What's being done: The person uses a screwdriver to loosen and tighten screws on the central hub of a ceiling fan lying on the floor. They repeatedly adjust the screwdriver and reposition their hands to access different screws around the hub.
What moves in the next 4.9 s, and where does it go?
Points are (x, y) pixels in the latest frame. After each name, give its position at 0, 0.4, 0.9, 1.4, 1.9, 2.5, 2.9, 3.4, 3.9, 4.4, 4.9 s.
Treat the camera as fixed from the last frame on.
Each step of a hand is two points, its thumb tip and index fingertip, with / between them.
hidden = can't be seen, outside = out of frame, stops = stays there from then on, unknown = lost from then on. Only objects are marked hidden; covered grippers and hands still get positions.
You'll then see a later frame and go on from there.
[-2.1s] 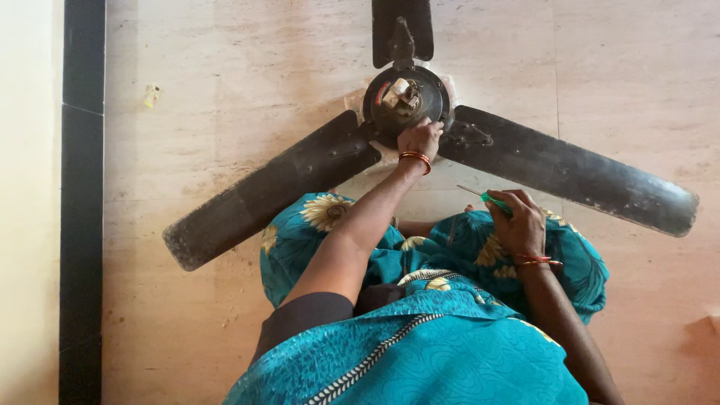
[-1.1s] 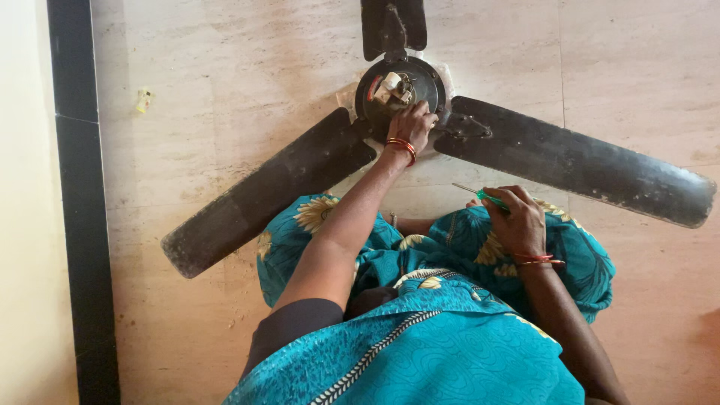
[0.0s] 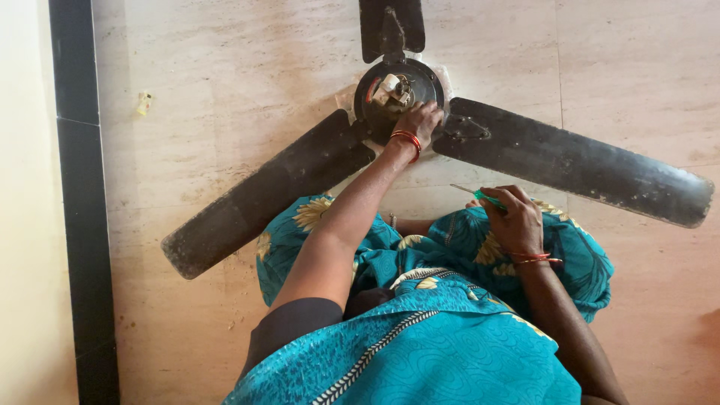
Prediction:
green-handled screwdriver: (483, 197) (483, 197) (482, 196) (481, 197) (481, 197) (480, 199) (481, 198) (481, 199) (441, 193) (429, 151) (433, 156)
left hand: (425, 125)/(439, 115) (437, 123)/(431, 120) (435, 125)/(431, 119) (436, 127)/(431, 122) (433, 128)/(430, 124) (437, 128)/(431, 126) (440, 129)/(430, 120) (437, 134)/(440, 118) (428, 206)/(436, 172) (432, 167)/(436, 161) (432, 172)/(443, 161)
right hand: (483, 198)/(484, 189) (483, 198)/(485, 189) (482, 198)/(483, 189) (480, 199)/(483, 189) (482, 199)/(484, 190) (480, 201)/(483, 193) (482, 200)/(483, 191) (482, 201)/(482, 192) (441, 198)/(440, 189) (440, 118)/(446, 101) (466, 97)/(468, 98)

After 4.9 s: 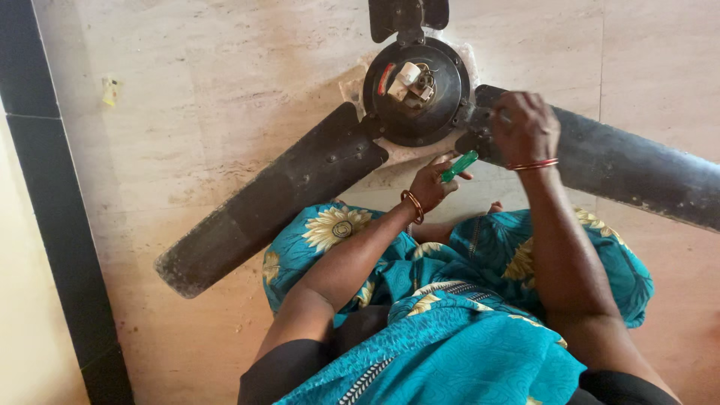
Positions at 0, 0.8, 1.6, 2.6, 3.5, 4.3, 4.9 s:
green-handled screwdriver: (454, 170) (472, 190) (474, 197) (481, 195) stops
left hand: (453, 188)/(466, 176) (466, 200)/(469, 190) (463, 204)/(471, 196) (467, 203)/(479, 190) (472, 201)/(472, 194) stops
right hand: (497, 108)/(499, 108) (557, 115)/(564, 110) (549, 113)/(555, 108) (568, 96)/(560, 92) (494, 115)/(485, 110) (465, 119)/(456, 113) (461, 119)/(463, 116)

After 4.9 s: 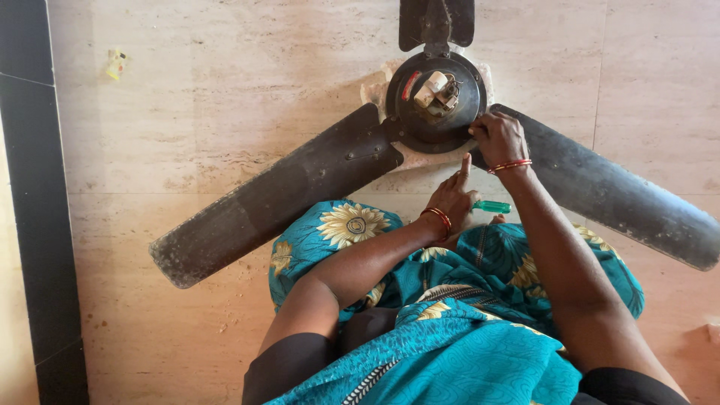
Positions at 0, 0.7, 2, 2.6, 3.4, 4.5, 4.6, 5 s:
green-handled screwdriver: (486, 206) (486, 207) (485, 206) (486, 207) (485, 208) (480, 188) (471, 179) (481, 192)
left hand: (471, 206)/(475, 198) (464, 208)/(470, 203) (464, 206)/(470, 201) (467, 205)/(472, 201) (466, 208)/(471, 203) (471, 197)/(475, 191) (465, 191)/(470, 187) (469, 202)/(472, 193)
right hand: (472, 129)/(474, 126) (470, 133)/(477, 130) (470, 134)/(480, 131) (470, 138)/(476, 130) (476, 136)/(478, 129) (557, 141)/(565, 141) (569, 142)/(575, 144) (565, 141)/(574, 139)

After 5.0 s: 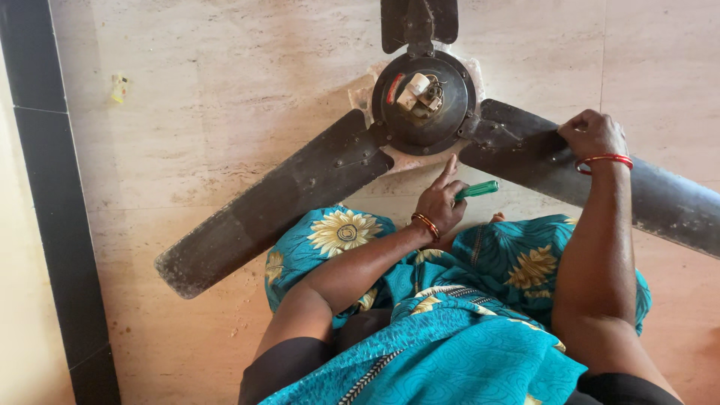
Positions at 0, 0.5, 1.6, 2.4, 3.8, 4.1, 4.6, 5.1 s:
green-handled screwdriver: (472, 191) (477, 197) (480, 198) (481, 200) (440, 184) (439, 172) stops
left hand: (461, 202)/(464, 192) (464, 207)/(468, 195) (461, 207)/(468, 192) (460, 203)/(467, 193) (425, 197)/(428, 186) (426, 185)/(433, 177) stops
right hand: (561, 131)/(571, 128) (560, 121)/(567, 122) (463, 131)/(461, 128) (458, 135)/(462, 131) (458, 130)/(462, 126) (455, 136)/(464, 120) (455, 130)/(462, 126) (458, 131)/(468, 129)

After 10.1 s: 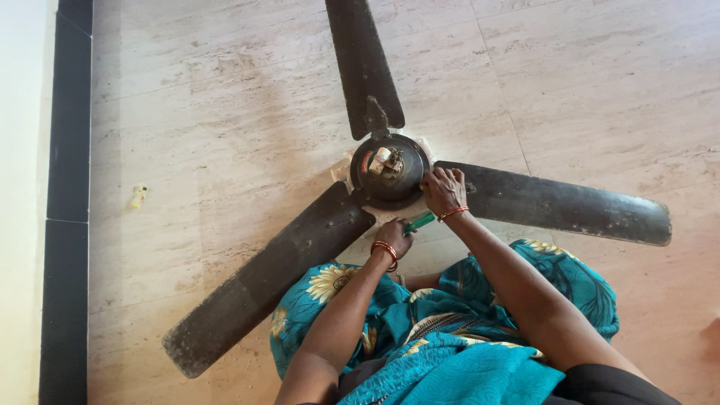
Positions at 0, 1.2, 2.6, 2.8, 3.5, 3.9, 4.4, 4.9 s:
green-handled screwdriver: (417, 223) (412, 227) (474, 189) (464, 187) (456, 184) stops
left hand: (410, 235)/(412, 230) (405, 237)/(409, 234) (383, 242)/(381, 233) (383, 241)/(381, 233) (382, 241)/(380, 232) stops
right hand: (422, 187)/(425, 184) (417, 193)/(424, 192) (477, 189)/(474, 182) (470, 186)/(463, 181) (462, 184)/(454, 180) (457, 181)/(446, 180) (452, 187)/(446, 182) (457, 182)/(451, 180)

